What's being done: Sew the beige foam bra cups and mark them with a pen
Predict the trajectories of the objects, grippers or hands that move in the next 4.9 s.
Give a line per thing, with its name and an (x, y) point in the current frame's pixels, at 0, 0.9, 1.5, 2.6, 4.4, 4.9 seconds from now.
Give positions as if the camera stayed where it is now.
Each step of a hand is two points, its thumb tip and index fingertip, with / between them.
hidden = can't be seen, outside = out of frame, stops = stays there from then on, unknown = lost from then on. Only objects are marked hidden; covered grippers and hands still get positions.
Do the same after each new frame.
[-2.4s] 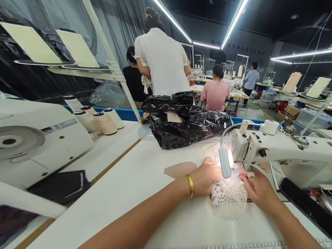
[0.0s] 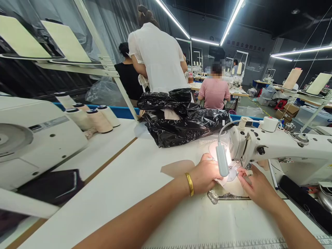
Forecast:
left hand: (214, 178)/(215, 183) (212, 180)/(218, 185) (221, 187)/(216, 191) unknown
right hand: (241, 175)/(238, 175) (242, 175)/(239, 176) (240, 181)/(236, 183) (236, 181)/(230, 179) (238, 184)/(233, 179) unknown

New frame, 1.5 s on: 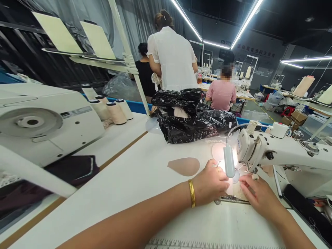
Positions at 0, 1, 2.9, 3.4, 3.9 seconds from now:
white lace bra piece: (230, 177) hidden hidden hidden outside
right hand: (243, 184)/(239, 186) (239, 184)/(233, 182) (240, 187)/(236, 182) unknown

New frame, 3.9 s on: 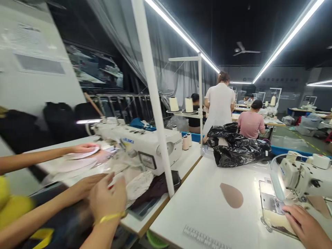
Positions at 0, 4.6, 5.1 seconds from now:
black plastic bag with white label: (259, 149) (248, 143) (249, 141)
left hand: (124, 179)/(125, 174) (260, 147)/(258, 146) (253, 150)/(250, 147)

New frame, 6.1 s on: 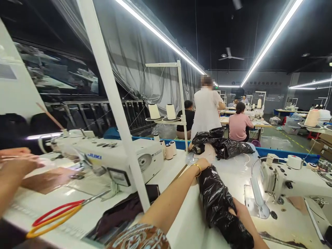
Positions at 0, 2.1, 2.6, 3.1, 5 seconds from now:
black plastic bag: (219, 202) (223, 195) (234, 215) (249, 165) (195, 241)
left hand: (214, 163)/(212, 161) (229, 205)/(225, 215) unknown
right hand: (227, 208)/(223, 205) outside outside (279, 141)/(277, 158) unknown

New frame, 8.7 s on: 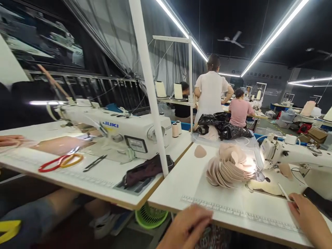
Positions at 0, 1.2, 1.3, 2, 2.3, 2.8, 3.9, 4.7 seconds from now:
large stack of beige foam bra cups: (228, 171) (227, 176) (227, 176) (226, 177) (227, 176) (229, 176) (234, 175) (240, 167)
white pen: (284, 193) (287, 203) stops
right hand: (289, 202)/(287, 199) (239, 195)/(232, 197) (238, 195)/(232, 197) (236, 199)/(233, 200) (236, 198)/(233, 200) (237, 197)/(233, 199) (234, 194)/(231, 198) (254, 210)/(250, 212)

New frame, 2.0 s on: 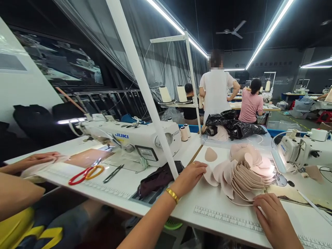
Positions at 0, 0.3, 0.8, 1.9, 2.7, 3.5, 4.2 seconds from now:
large stack of beige foam bra cups: (241, 180) (242, 178) (245, 179) (251, 180) (258, 173) stops
small stack of beige foam bra cups: hidden hidden hidden hidden (260, 217) (289, 210) (300, 211)
thin bunch of beige foam bra cups: hidden hidden hidden hidden hidden (245, 189) (276, 233)
left hand: (202, 171)/(206, 175) (215, 165)/(223, 166) (222, 171)/(223, 175) (234, 194)/(231, 200) (213, 180)/(210, 176) (237, 180)/(236, 185) (275, 212)/(267, 212)
right hand: (257, 207)/(253, 209) (257, 207)/(253, 209) (257, 205)/(253, 208) (253, 202)/(251, 207) (281, 224)/(276, 227) (303, 215)/(300, 207) (292, 241)/(283, 227)

